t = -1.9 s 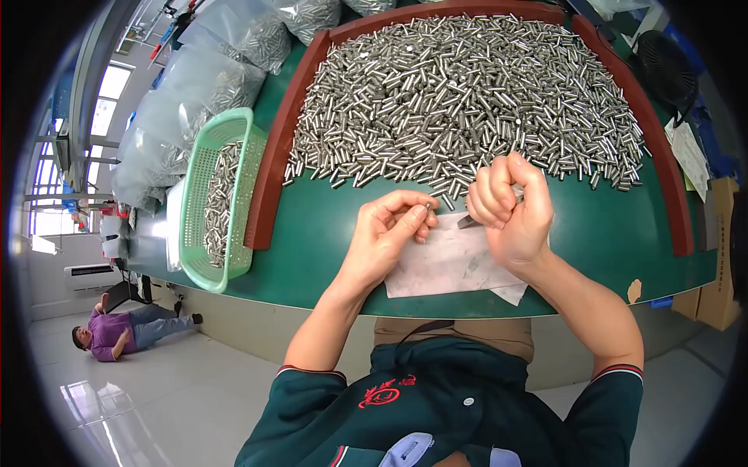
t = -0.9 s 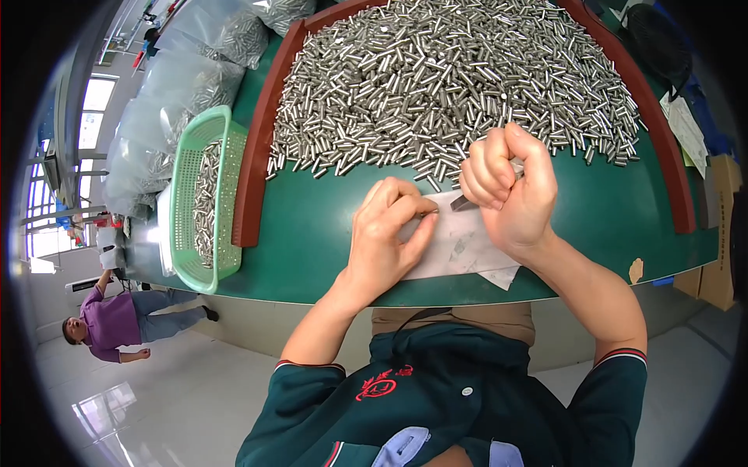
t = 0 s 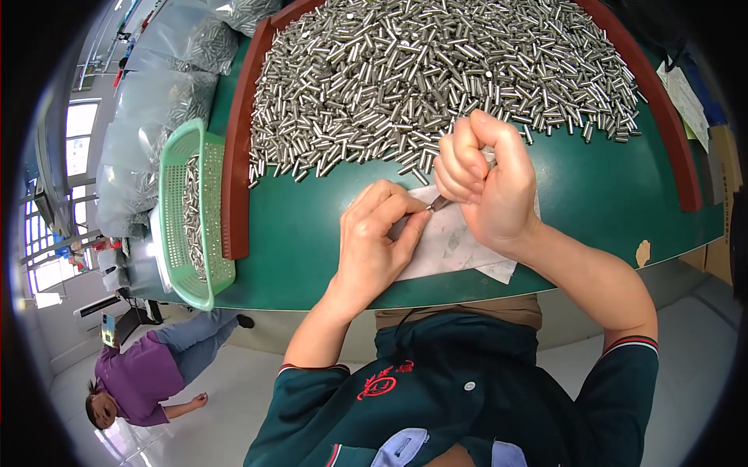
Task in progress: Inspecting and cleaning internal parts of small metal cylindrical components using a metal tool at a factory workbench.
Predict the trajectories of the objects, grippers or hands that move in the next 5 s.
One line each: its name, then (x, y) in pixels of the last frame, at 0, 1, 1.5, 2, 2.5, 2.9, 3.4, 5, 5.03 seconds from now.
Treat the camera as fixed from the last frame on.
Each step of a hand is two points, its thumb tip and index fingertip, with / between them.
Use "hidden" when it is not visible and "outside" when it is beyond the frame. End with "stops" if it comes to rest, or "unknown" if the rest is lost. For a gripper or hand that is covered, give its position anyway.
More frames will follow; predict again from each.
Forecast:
pointed metal tool: (448, 192) (456, 167) (451, 175) (454, 184) (449, 190) (451, 187) (455, 193) (462, 185) (465, 187)
small metal cylinder: (428, 209) (358, 186) hidden hidden hidden hidden hidden hidden hidden
left hand: (419, 216)/(413, 214) (350, 181)/(359, 178) (366, 163)/(359, 158) (380, 163)/(371, 163) (341, 159)/(335, 161) (273, 131)/(262, 136) (65, 181)/(74, 171) outside outside

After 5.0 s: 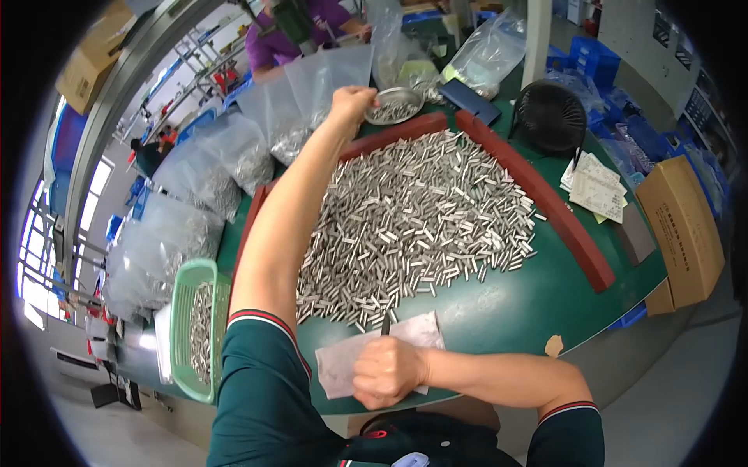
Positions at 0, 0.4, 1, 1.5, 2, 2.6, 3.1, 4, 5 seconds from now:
pointed metal tool: (386, 328) (378, 329) (366, 330) (368, 340) stops
small metal cylinder: hidden hidden (359, 328) (368, 338) (367, 338) (367, 338) (329, 314) hidden hidden
left hand: (370, 92)/(373, 96) (341, 279)/(339, 272) (356, 333)/(352, 331) (359, 342)/(354, 343) (359, 343)/(355, 343) (359, 343)/(354, 345) (323, 312)/(333, 306) (344, 312)/(341, 303) (348, 317)/(339, 314)
right hand: (356, 388)/(376, 381) (409, 283)/(413, 298) (392, 280)/(397, 316) (380, 290)/(389, 317) (381, 280)/(388, 316) (361, 298)/(370, 331) (374, 287)/(382, 322) (371, 293)/(379, 324) (370, 285)/(379, 319)

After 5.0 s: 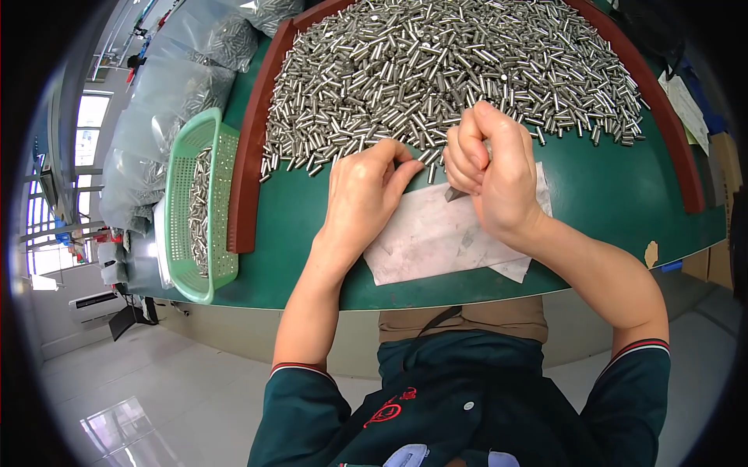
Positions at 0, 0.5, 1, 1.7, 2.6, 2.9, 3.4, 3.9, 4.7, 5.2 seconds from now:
pointed metal tool: (456, 194) (455, 194) (454, 194) hidden (441, 196) (449, 194) (453, 188) (459, 183) (451, 190) (450, 190)
small metal cylinder: hidden (386, 181) (396, 183) (430, 195) (431, 196) (428, 193) hidden hidden hidden hidden
left hand: (412, 168)/(399, 163) (378, 168)/(382, 157) (384, 188)/(380, 178) (416, 205)/(409, 203) (420, 200)/(409, 202) (412, 200)/(405, 199) (358, 144)/(372, 159) (394, 162)/(386, 164) (417, 201)/(413, 198) (419, 202)/(413, 199)

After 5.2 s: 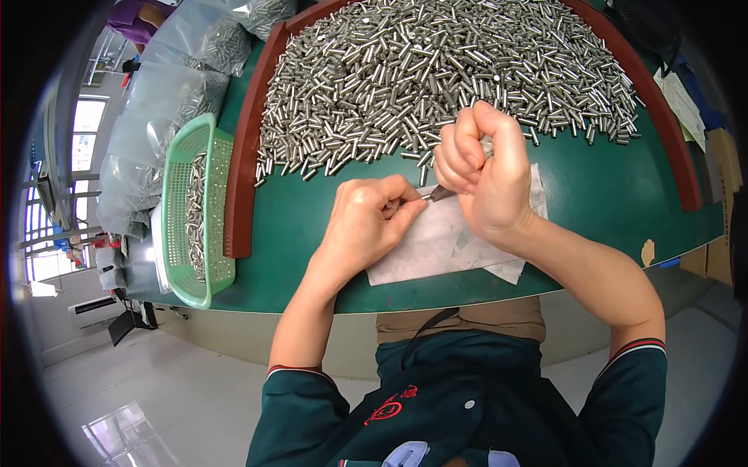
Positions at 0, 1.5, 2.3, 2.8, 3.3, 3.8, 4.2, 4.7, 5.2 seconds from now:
pointed metal tool: (443, 193) (466, 171) (455, 195) (454, 191) (446, 195) (449, 193) (450, 191) (451, 190) (460, 192)
small metal cylinder: (423, 176) (426, 178) (433, 200) (435, 194) (360, 151) (352, 150) (351, 150) hidden hidden
left hand: (413, 204)/(407, 202) (408, 187)/(414, 173) (419, 204)/(410, 204) (421, 201)/(411, 200) (351, 146)/(376, 134) (341, 147)/(374, 135) (340, 144)/(376, 136) (356, 141)/(368, 169) (201, 151)/(229, 165)
right hand: (470, 119)/(479, 160) (510, 87)/(514, 134) (485, 105)/(491, 159) (481, 107)/(486, 160) (485, 112)/(493, 168) (491, 107)/(496, 164) (492, 105)/(497, 162) (484, 112)/(496, 161) (503, 110)/(506, 164)

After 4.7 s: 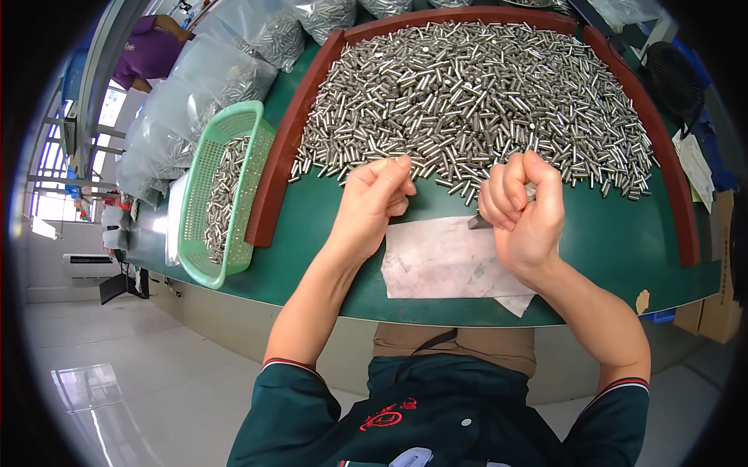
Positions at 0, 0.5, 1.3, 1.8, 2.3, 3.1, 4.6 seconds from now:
small metal cylinder: hidden hidden hidden (446, 189) (441, 185) (458, 234) (441, 198)
left hand: (400, 162)/(406, 189) (253, 136)/(276, 157) (434, 193)/(433, 185) (436, 191)/(432, 187) (434, 190)/(435, 186) (445, 237)/(442, 233) (437, 204)/(436, 199)
right hand: (519, 159)/(522, 202) (535, 159)/(529, 206) (521, 162)/(518, 213) (520, 162)/(516, 215) (523, 165)/(521, 214) (521, 158)/(518, 209) (509, 168)/(509, 214)

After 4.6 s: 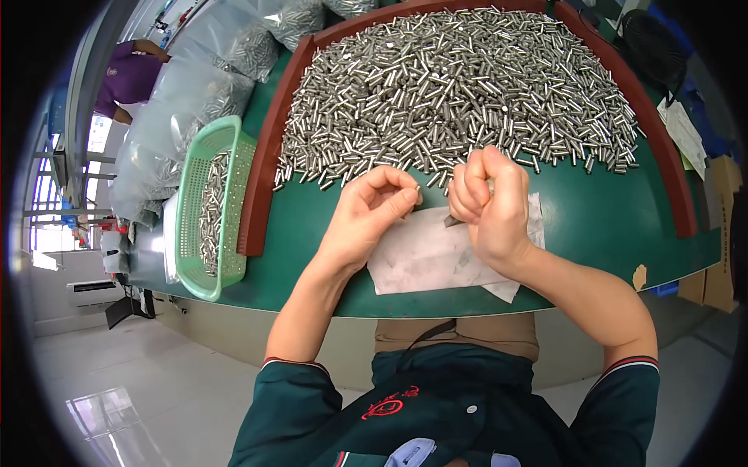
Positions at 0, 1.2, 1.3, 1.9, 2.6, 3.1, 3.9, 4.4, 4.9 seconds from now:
small metal cylinder: hidden (417, 191) (417, 193) (411, 189) (431, 227) (431, 229) (432, 229) (414, 207) hidden
left hand: (414, 196)/(413, 191) (406, 195)/(409, 186) (407, 196)/(408, 188) (405, 191)/(404, 190) (424, 233)/(415, 230) (423, 234)/(414, 232) (423, 233)/(413, 234) (412, 212)/(406, 209) (386, 177)/(388, 191)

